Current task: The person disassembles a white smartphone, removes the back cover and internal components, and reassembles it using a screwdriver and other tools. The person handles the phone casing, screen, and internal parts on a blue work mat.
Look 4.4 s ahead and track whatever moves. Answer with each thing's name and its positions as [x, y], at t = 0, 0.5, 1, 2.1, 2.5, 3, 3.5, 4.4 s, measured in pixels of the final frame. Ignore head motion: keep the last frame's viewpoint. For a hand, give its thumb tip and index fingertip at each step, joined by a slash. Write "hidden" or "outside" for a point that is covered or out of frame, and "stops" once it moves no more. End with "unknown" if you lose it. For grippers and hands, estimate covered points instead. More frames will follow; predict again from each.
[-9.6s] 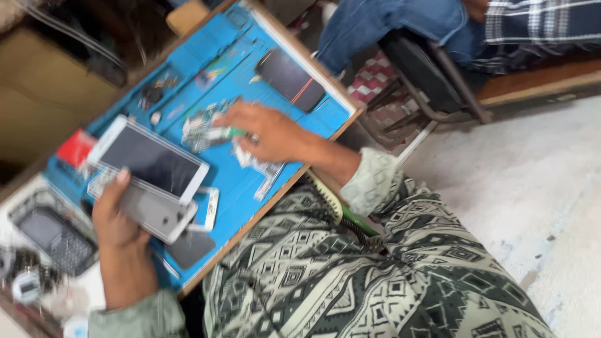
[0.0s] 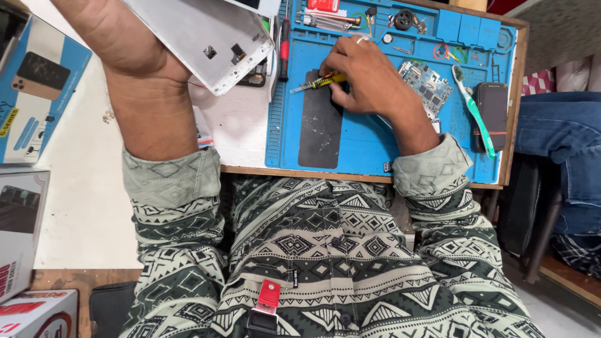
white smartphone screen panel: hidden hidden hidden [371, 91] [423, 74] [426, 85] [428, 85] [421, 102]
white smartphone chassis with grey plate: hidden hidden hidden [342, 136] [348, 92] [346, 87] [352, 97] [351, 99]
yellow and black screwdriver: [325, 82] [347, 60] [349, 51] [343, 20] stops
orange-gold screwdriver: hidden [342, 76] [318, 23] stops
right hand: [336, 86]/[328, 71] [348, 74]/[343, 58] [333, 60]/[338, 46] [365, 152]/[391, 90] [436, 121]/[429, 76] [407, 138]/[432, 88] [407, 140]/[439, 92] [404, 155]/[433, 110]

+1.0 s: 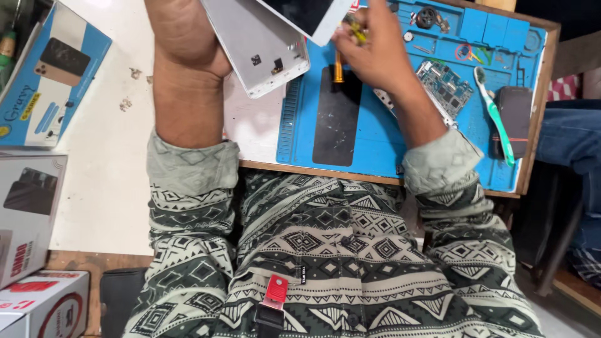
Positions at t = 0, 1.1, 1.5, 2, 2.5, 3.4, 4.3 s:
white smartphone screen panel: hidden [381, 74] [438, 54] [441, 66] [443, 66] [435, 85] [442, 75]
white smartphone chassis with grey plate: hidden [349, 122] [355, 75] [353, 70] [360, 80] [358, 83] [388, 78]
yellow and black screwdriver: [357, 31] outside stops
right hand: [340, 41]/[346, 25] [373, 140]/[402, 72] [451, 106]/[444, 57] [418, 124]/[447, 69] [419, 126]/[454, 74] [415, 142]/[447, 94] [431, 131]/[444, 79]

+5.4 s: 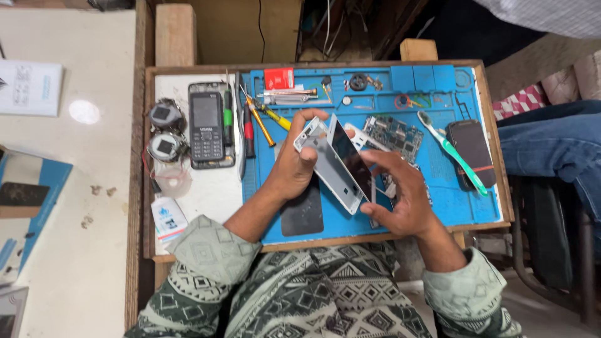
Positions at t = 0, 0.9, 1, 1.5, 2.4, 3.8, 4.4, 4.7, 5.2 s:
white smartphone screen panel: [352, 160] [338, 164] [339, 162] [343, 163] [440, 139] [434, 149] [382, 160] [370, 179] [366, 177]
white smartphone chassis with grey plate: [327, 166] [317, 165] [318, 163] [327, 161] [413, 131] [405, 142] [366, 148] [347, 161] [327, 157]
left hand: [306, 158]/[323, 117] [322, 139]/[316, 117] [323, 137]/[315, 118] [333, 167]/[327, 110] [375, 184]/[368, 184] [363, 190]/[356, 201] [354, 180]/[358, 167] [352, 172]/[356, 160] [340, 170]/[352, 163]
right hand: [360, 208]/[367, 154] [351, 202]/[354, 162] [350, 201]/[353, 161] [349, 201]/[355, 161] [430, 173]/[395, 128] [428, 187]/[388, 138] [383, 200]/[381, 145] [368, 208]/[370, 160] [352, 197]/[365, 155]

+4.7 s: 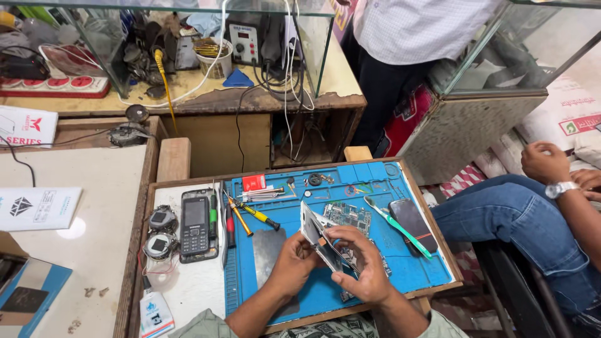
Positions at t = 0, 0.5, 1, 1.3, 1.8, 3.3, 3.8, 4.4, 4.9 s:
white smartphone screen panel: [334, 250] [331, 248] [327, 245] [350, 230] [349, 224] [331, 243] [365, 222] [320, 246] [335, 245]
white smartphone chassis with grey plate: [316, 238] [302, 238] [305, 236] [309, 235] [327, 239] [324, 235] [342, 230] [310, 238] [310, 241]
left hand: [324, 249]/[326, 238] [315, 249]/[324, 242] [316, 246]/[326, 232] [317, 243]/[328, 232] [314, 245]/[324, 239] [318, 248]/[308, 235] [308, 237]/[296, 225] [318, 253]/[306, 203] [308, 251]/[305, 198]
right hand: [336, 276]/[332, 235] [321, 268]/[327, 231] [328, 265]/[327, 223] [364, 250]/[346, 215] [346, 258]/[351, 210] [334, 268]/[336, 228] [365, 244]/[336, 215] [323, 273]/[326, 236] [326, 272]/[339, 227]

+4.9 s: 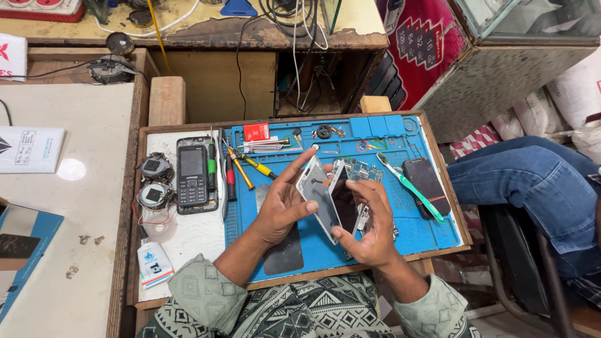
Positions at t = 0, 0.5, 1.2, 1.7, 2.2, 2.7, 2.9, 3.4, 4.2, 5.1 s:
white smartphone screen panel: [345, 202] [330, 202] [328, 223] [326, 225] [321, 220] [321, 220] [321, 221] [323, 224] [331, 231] [322, 223]
white smartphone chassis with grey plate: [318, 197] [313, 199] [317, 217] [318, 220] [315, 214] [315, 214] [315, 215] [316, 217] [318, 221] [312, 212]
left hand: [316, 207]/[315, 150] [316, 204]/[318, 162] [322, 221]/[331, 175] [323, 226]/[336, 180] [319, 215]/[332, 177] [322, 217]/[334, 179] [322, 217]/[334, 178] [325, 222]/[335, 182] [318, 225]/[330, 191] [298, 206]/[311, 191]
right hand: [333, 229]/[350, 184] [316, 235]/[341, 184] [336, 213]/[341, 190] [333, 210]/[331, 196] [336, 211]/[331, 193] [340, 207]/[330, 192] [342, 207]/[331, 192] [348, 211]/[337, 196] [345, 211]/[342, 195] [349, 213]/[344, 203]

